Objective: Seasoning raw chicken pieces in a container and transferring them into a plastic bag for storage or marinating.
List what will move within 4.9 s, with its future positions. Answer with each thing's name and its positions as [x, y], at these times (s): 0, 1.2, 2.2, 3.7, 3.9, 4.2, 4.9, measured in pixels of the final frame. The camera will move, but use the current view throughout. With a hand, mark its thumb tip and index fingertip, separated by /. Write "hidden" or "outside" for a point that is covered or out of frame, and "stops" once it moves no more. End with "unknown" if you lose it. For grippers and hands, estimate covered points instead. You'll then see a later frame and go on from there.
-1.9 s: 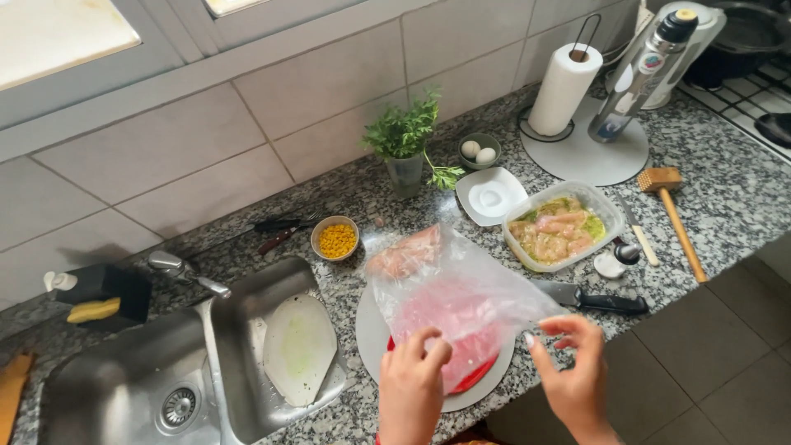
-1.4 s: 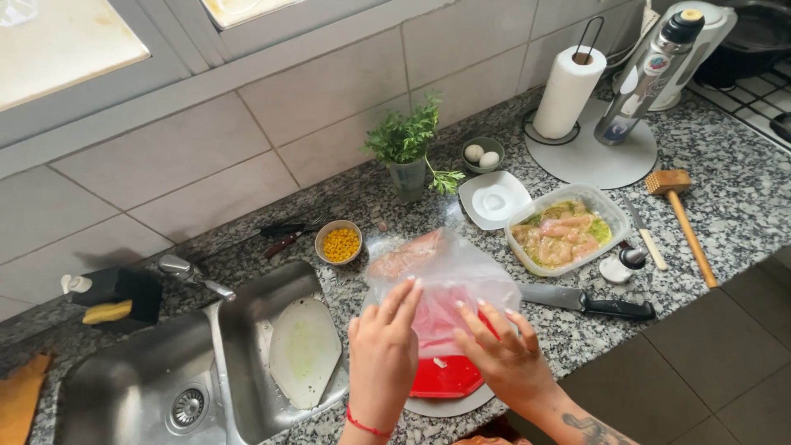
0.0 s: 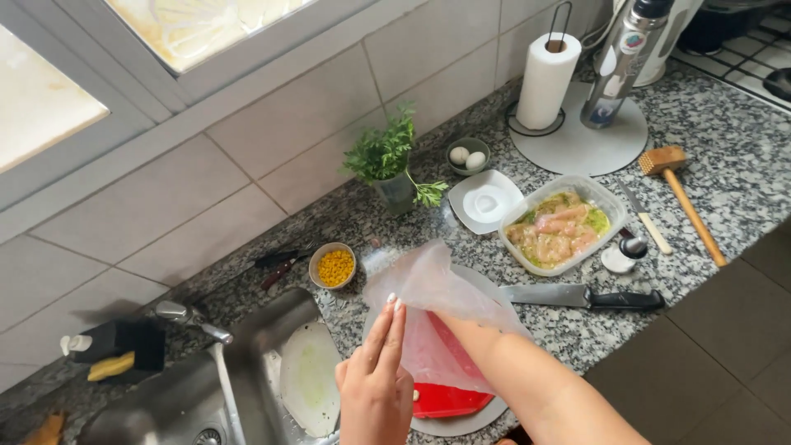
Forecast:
clear plastic bag with raw chicken: [435, 311] [438, 312] [450, 314] [400, 301] stops
metal fork with dark red handle: [623, 218] [623, 218] [623, 218] [625, 175] [639, 159] [583, 228] [580, 218]
left hand: [383, 375]/[401, 308] [383, 373]/[400, 310] [422, 390]/[438, 326] unknown
right hand: [435, 319]/[431, 322] [397, 298]/[393, 295] [438, 316]/[428, 308] [644, 188]/[636, 179] [661, 161]/[643, 153] [618, 218]/[593, 221] [613, 213]/[591, 212]

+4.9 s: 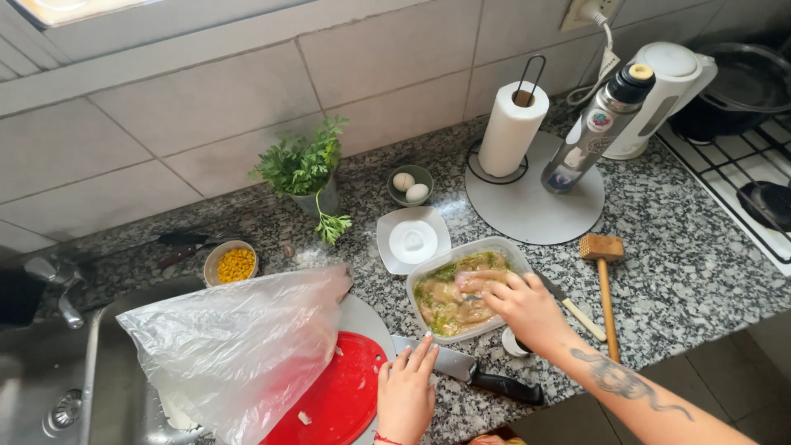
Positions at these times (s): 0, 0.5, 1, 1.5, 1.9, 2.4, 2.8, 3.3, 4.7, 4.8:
clear plastic bag with raw chicken: [245, 344] [245, 344] [245, 344] [245, 344] [245, 344] [245, 344] [245, 344] [245, 344] [294, 381] [297, 382]
metal fork with dark red handle: [477, 298] [475, 308] [468, 312] [538, 258] [466, 280] [478, 265] [524, 282] [562, 288] [516, 307] [516, 307]
left hand: [427, 383]/[435, 347] [426, 385]/[435, 366] [430, 387]/[437, 373] [429, 390]/[435, 374] [431, 389]/[437, 373] [429, 389]/[436, 374] [430, 388]/[436, 373] [395, 387]/[394, 356] outside outside/[227, 425]
right hand: [509, 304]/[486, 297] [502, 320]/[479, 320] [497, 310]/[478, 310] [559, 258]/[538, 257] [491, 284]/[468, 274] [498, 270]/[481, 263] [573, 282]/[532, 282] [579, 304]/[575, 282] [307, 397]/[295, 370] [315, 390]/[308, 366]

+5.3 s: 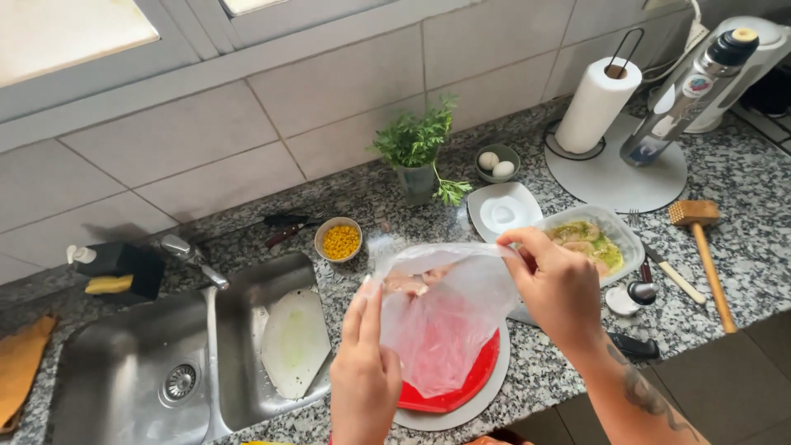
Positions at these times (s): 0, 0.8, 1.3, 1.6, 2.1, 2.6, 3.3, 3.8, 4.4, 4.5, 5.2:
clear plastic bag with raw chicken: [440, 311] [452, 342] [433, 272] [410, 237] [414, 255] [419, 274] [412, 272] [417, 272] [433, 333] [427, 310] [407, 266]
left hand: [377, 352]/[374, 290] [382, 351]/[355, 313] [363, 257]/[362, 256] [346, 245]/[355, 239] [351, 266]/[360, 258] [353, 287]/[362, 284] [390, 316]/[365, 300] [391, 297]/[381, 299] [377, 325]/[381, 320] [363, 313]/[357, 322] [414, 312]/[412, 303]
right hand: [505, 251]/[505, 244] [485, 287]/[488, 267] [464, 218]/[461, 220] [455, 219]/[448, 217] [453, 238]/[446, 242] [461, 258]/[456, 270] [440, 283]/[459, 263] [442, 292]/[449, 272] [467, 293]/[460, 293] [472, 283]/[468, 283] [436, 290]/[428, 284]

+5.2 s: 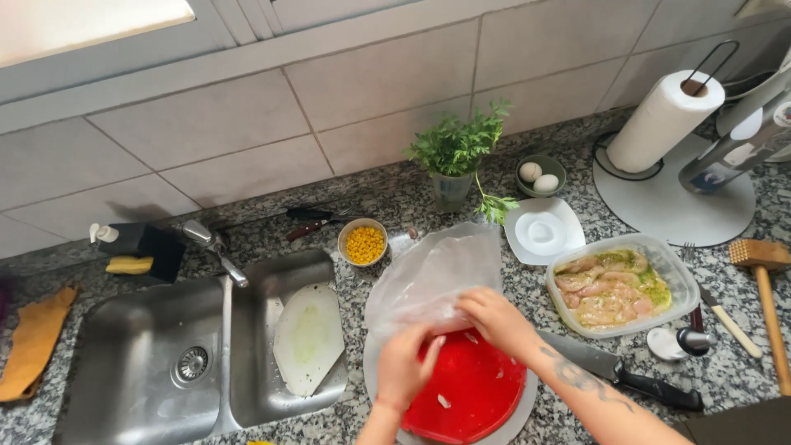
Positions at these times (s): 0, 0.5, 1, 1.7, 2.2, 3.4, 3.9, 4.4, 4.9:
clear plastic bag with raw chicken: [435, 284] [435, 295] [436, 296] [435, 286] [433, 280] [439, 312] [435, 304] stops
left hand: [440, 340]/[438, 329] [418, 342]/[410, 293] [380, 299]/[375, 298] [363, 293]/[361, 293] [428, 328]/[431, 316] [399, 323]/[390, 297] [392, 302]/[382, 286] [381, 324]/[373, 292] [367, 332]/[379, 314]
right hand: [464, 314]/[456, 307] [473, 334]/[463, 291] [486, 280]/[501, 266] [506, 266]/[506, 265] [479, 324]/[465, 310] [481, 301]/[477, 278] [476, 278]/[487, 256] [489, 305]/[486, 265] [501, 299]/[481, 273]

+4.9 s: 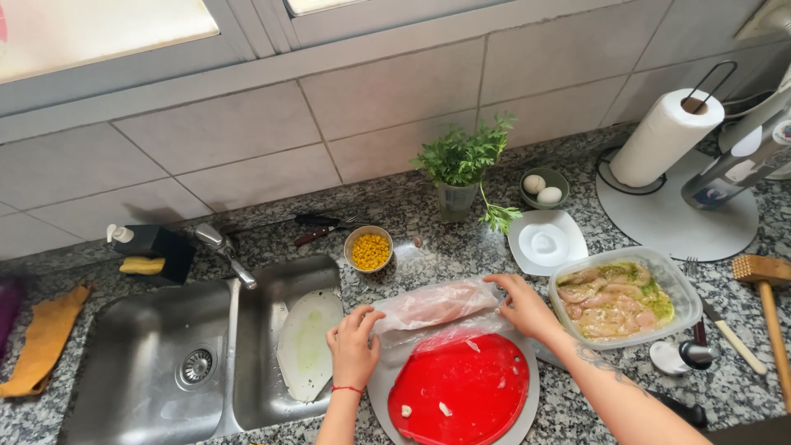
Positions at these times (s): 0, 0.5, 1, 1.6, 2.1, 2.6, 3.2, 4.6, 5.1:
clear plastic bag with raw chicken: [436, 310] [431, 313] [436, 314] [429, 289] [424, 272] [431, 285] [432, 353] [420, 271] [425, 286]
left hand: [371, 336]/[383, 319] [376, 297]/[380, 295] [384, 364]/[391, 336] [337, 292]/[357, 274] [314, 261]/[329, 252] [341, 222]/[347, 218] [407, 382]/[395, 359] [391, 357]/[402, 326] [389, 339]/[394, 334]
right hand: [504, 307]/[485, 281] [486, 276]/[484, 278] [508, 327]/[483, 305] [516, 242]/[507, 234] [519, 203]/[513, 203] [497, 192]/[490, 191] [509, 317]/[512, 272] [483, 330]/[472, 320] [489, 323]/[485, 323]

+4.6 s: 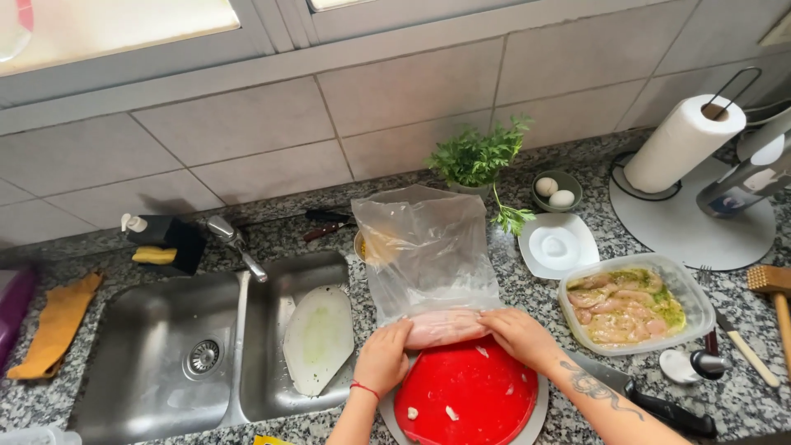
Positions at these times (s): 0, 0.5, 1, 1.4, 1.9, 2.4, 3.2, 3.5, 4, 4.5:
clear plastic bag with raw chicken: [430, 269] [435, 285] [435, 280] [433, 310] [428, 303] [440, 324] [452, 320] [448, 320] [440, 328] [442, 327]
left hand: [398, 354]/[410, 324] [398, 336]/[402, 332] [394, 339]/[402, 314] [391, 360]/[398, 353] [403, 353]/[397, 333] [380, 341]/[382, 341] [418, 335]/[410, 295] [416, 330]/[423, 301] [381, 337]/[386, 327] [384, 333]/[377, 330]
right hand: [491, 330]/[480, 321] [497, 324]/[493, 323] [500, 325]/[485, 303] [504, 340]/[497, 334] [500, 329]/[482, 303] [504, 314]/[500, 309] [475, 321]/[467, 283] [471, 316]/[468, 296] [493, 321]/[501, 311] [495, 321]/[487, 306]

